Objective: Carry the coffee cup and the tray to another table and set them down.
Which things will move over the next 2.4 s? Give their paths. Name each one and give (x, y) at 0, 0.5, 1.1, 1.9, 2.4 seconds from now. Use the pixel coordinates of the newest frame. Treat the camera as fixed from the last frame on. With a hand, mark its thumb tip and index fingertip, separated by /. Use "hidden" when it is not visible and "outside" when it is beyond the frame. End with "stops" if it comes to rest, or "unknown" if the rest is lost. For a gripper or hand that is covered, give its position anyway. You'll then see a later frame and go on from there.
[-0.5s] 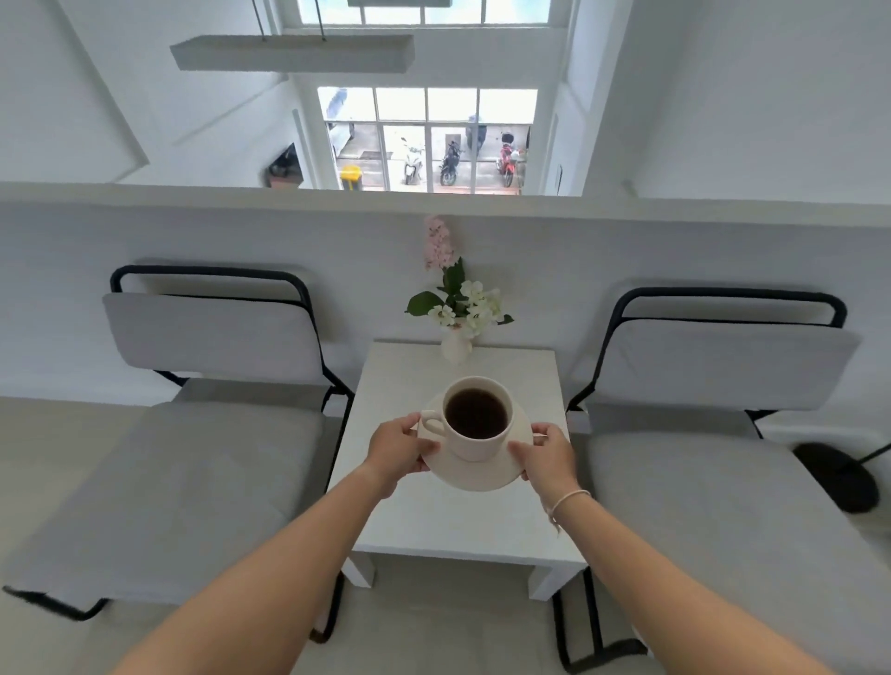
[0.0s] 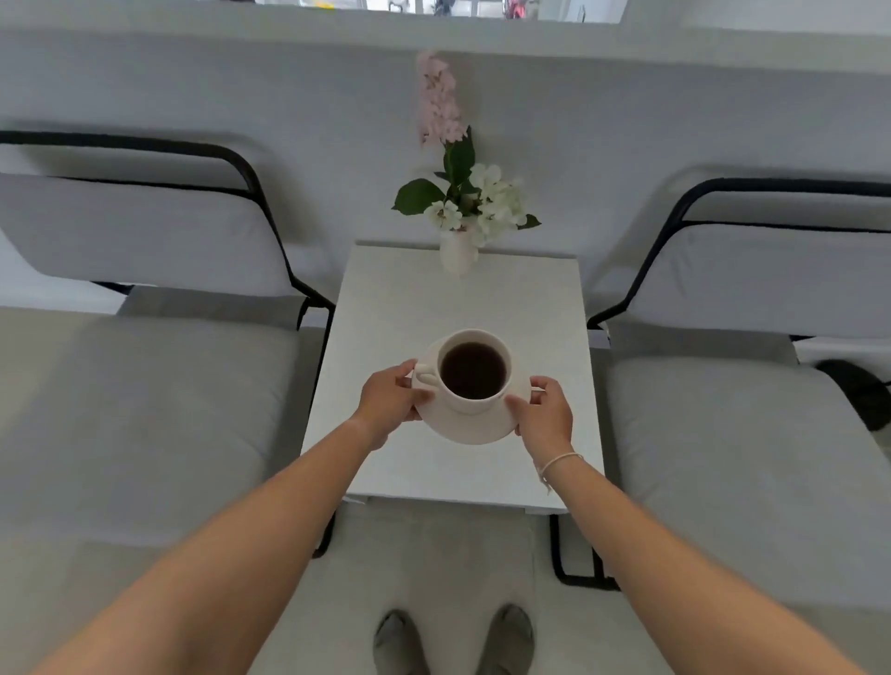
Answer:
white coffee cup: (473, 372) (471, 406) (462, 411) stops
white round saucer: (472, 397) (470, 422) (462, 423) stops
left hand: (428, 396)/(432, 364) (438, 424)/(439, 401) (432, 425)/(435, 407) (433, 421)/(432, 404) (429, 458)/(414, 431)
right hand: (508, 397)/(522, 381) (498, 425)/(506, 414) (488, 428)/(497, 416) (488, 423)/(500, 414) (501, 467)/(513, 444)

